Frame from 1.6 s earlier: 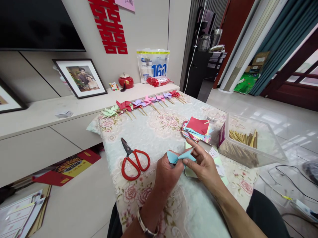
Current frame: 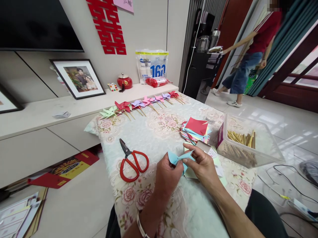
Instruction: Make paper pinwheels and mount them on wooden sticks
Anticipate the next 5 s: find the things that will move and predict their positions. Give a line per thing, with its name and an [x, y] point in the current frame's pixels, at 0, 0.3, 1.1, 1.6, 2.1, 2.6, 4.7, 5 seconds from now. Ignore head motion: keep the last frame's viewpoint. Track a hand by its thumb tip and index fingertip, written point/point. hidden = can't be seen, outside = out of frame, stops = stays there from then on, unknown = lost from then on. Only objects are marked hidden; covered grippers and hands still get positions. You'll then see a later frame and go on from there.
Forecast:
light blue paper pinwheel: [180, 159] [180, 159] [179, 158] [179, 157] [179, 156] [172, 152] [180, 195] [181, 198]
thin wooden stick: hidden hidden hidden hidden hidden [209, 179] [178, 167] [175, 168]
left hand: [181, 161]/[179, 162] [183, 162]/[182, 159] [183, 157]/[179, 153] [180, 155]/[177, 154] [179, 155]/[176, 154] [175, 154]/[172, 152] [150, 148]/[161, 154] [165, 148]/[167, 144]
right hand: [183, 159]/[183, 146] [182, 158]/[182, 148] [215, 141]/[212, 134] [234, 136]/[237, 139] [237, 136]/[242, 138] [200, 161]/[204, 166] [182, 193]/[182, 190] [183, 198]/[180, 193]

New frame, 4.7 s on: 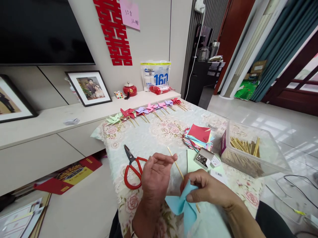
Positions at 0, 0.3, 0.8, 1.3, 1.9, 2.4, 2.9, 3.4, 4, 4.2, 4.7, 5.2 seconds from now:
light blue paper pinwheel: [184, 204] [185, 207] [193, 199] [196, 203] [195, 207] [190, 223] [188, 215] [198, 208] [197, 209] [197, 209] [199, 196] [203, 203]
thin wooden stick: [181, 175] [179, 176] [168, 196] [172, 170] [175, 170] [173, 180] [175, 177] [176, 173] [177, 173] [177, 173] [180, 178] [189, 184]
left hand: [155, 155]/[165, 162] [169, 156]/[171, 151] [171, 163]/[171, 158] [176, 170]/[174, 171] [179, 170]/[174, 171] [159, 148]/[154, 146] [179, 187]/[184, 187] [178, 176]/[180, 173] [182, 176]/[180, 179] [183, 176]/[181, 178] [186, 181]/[183, 178] [194, 187]/[191, 186]
right hand: [186, 202]/[186, 199] [187, 207]/[184, 202] [197, 199]/[194, 193] [199, 201]/[195, 196] [199, 206]/[195, 200] [194, 223]/[190, 213] [193, 213]/[189, 205] [203, 208]/[198, 201] [201, 209]/[196, 202] [201, 209]/[197, 202] [196, 198]/[196, 197] [197, 190]/[196, 196]

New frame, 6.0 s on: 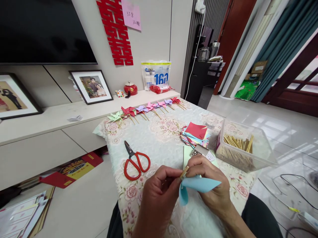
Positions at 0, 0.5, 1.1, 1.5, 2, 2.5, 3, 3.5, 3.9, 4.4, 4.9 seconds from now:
light blue paper pinwheel: [194, 186] [195, 186] [197, 188] [198, 186] [197, 194] [195, 194] [174, 171] [173, 173] [173, 171] [172, 171] [165, 163]
thin wooden stick: [183, 174] [183, 174] [185, 175] [186, 177] [141, 194] [142, 192] hidden hidden hidden hidden [167, 198]
left hand: [187, 176]/[185, 175] [182, 178]/[185, 177] [179, 182]/[187, 178] [180, 185]/[188, 182] [175, 190]/[185, 188] [172, 191]/[184, 188] [178, 184]/[174, 185] [175, 185]/[171, 187] [176, 182]/[173, 179] [176, 182]/[172, 181] [171, 173]/[167, 171]
right hand: [189, 175]/[187, 180] [189, 176]/[187, 181] [191, 176]/[188, 180] [190, 178]/[193, 177] [195, 187]/[188, 184] [189, 184]/[188, 187] [190, 165]/[184, 154] [188, 166]/[175, 163] [190, 165]/[175, 157] [185, 166]/[172, 161] [184, 166]/[172, 161]

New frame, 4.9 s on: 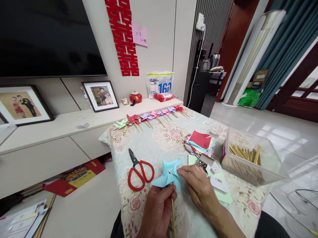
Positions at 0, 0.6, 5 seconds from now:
light blue paper pinwheel: [170, 173] [172, 171] [142, 115]
thin wooden stick: [173, 212] [176, 212] [148, 123]
left hand: [177, 184]/[173, 182] [181, 183]/[175, 177] [172, 144]/[175, 142]
right hand: [190, 177]/[177, 171] [188, 179]/[175, 182] [152, 121]/[152, 123]

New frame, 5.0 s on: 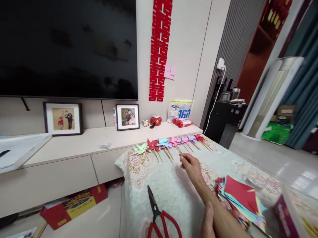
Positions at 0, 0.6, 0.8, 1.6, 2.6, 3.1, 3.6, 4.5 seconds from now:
red square paper sheet: [241, 193] [241, 193] [241, 193] [237, 188] [236, 187] [236, 186] [235, 186] [241, 178]
left hand: [211, 198]/[212, 193] [220, 214]/[220, 207] [224, 214]/[222, 208] [227, 214]/[224, 208] [230, 218]/[225, 210] stops
right hand: [181, 156]/[178, 157] outside [264, 215]/[254, 211] [244, 201]/[242, 201] [244, 200]/[240, 200] [244, 200]/[241, 201] [242, 197]/[242, 201] [252, 189]/[246, 189]

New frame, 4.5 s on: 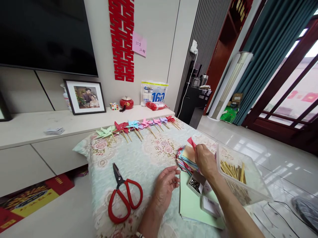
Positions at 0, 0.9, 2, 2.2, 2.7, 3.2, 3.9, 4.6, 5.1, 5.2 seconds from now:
red square paper sheet: [193, 144] [167, 237] outside outside [168, 236] [167, 237] [164, 235] outside [168, 236] [168, 236]
left hand: [177, 171]/[177, 168] outside/[151, 217] outside/[164, 223] [160, 237]/[164, 217] [157, 236]/[164, 218] outside/[164, 228] outside outside outside outside
right hand: [198, 150]/[195, 152] outside outside/[183, 228] outside/[182, 226] outside outside outside outside/[187, 237] outside/[191, 237] outside/[191, 236]

